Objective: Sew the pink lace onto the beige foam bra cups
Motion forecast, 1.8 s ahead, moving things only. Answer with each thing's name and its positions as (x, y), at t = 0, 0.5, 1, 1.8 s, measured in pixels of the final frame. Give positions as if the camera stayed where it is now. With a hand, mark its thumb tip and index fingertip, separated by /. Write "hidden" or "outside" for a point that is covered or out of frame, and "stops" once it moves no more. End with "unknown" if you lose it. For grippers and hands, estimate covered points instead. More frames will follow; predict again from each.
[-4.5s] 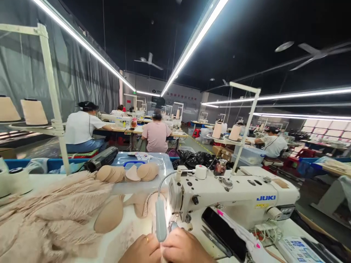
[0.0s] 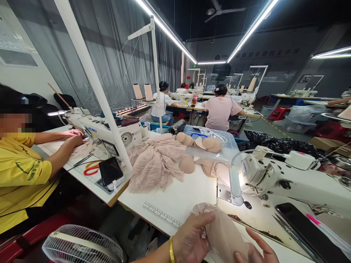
beige foam bra cup: (226, 237) (229, 236) (241, 234) (236, 214)
pink lace piece: (207, 218) (210, 217) (245, 241) (226, 221)
left hand: (215, 213)/(218, 214) (225, 216)/(227, 215) outside/(219, 250) (223, 218)/(220, 216)

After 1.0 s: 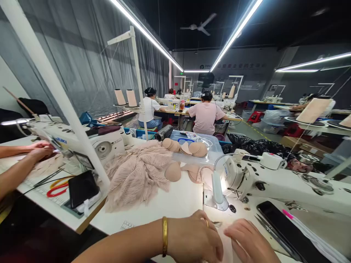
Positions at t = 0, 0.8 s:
beige foam bra cup: (226, 247) (222, 222)
pink lace piece: (230, 254) (213, 232)
left hand: outside (210, 230)/(207, 227)

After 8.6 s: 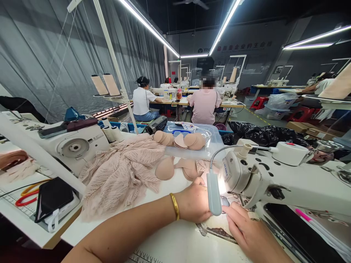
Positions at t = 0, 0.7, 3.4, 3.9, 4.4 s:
pink lace piece: hidden hidden hidden (118, 168) (142, 201)
left hand: (213, 210)/(208, 210) (213, 163)/(212, 163) (115, 200)/(122, 194) (115, 143)/(113, 144) (170, 205)/(167, 198)

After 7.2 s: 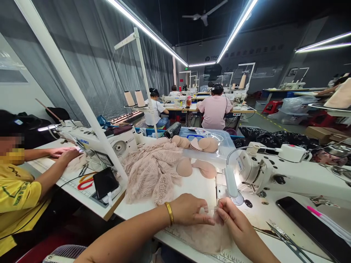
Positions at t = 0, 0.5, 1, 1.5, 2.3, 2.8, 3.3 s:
pink lace piece: (205, 235) (203, 224) (222, 231) (212, 218) (202, 181) (202, 181) (207, 176)
beige foam bra cup: (184, 167) (188, 166) (195, 229) (214, 207) (225, 206) (226, 207) (224, 196)
left hand: (211, 219)/(205, 207) (203, 160)/(200, 158) (216, 210)/(213, 202) (208, 209)/(208, 204) (220, 203)/(214, 206) (226, 207)/(221, 206) unknown
right hand: (218, 206)/(219, 217) (219, 198)/(218, 206) (226, 196)/(217, 204) (230, 213)/(226, 211) (245, 212)/(231, 209) (245, 212)/(231, 211) (244, 207)/(235, 208)

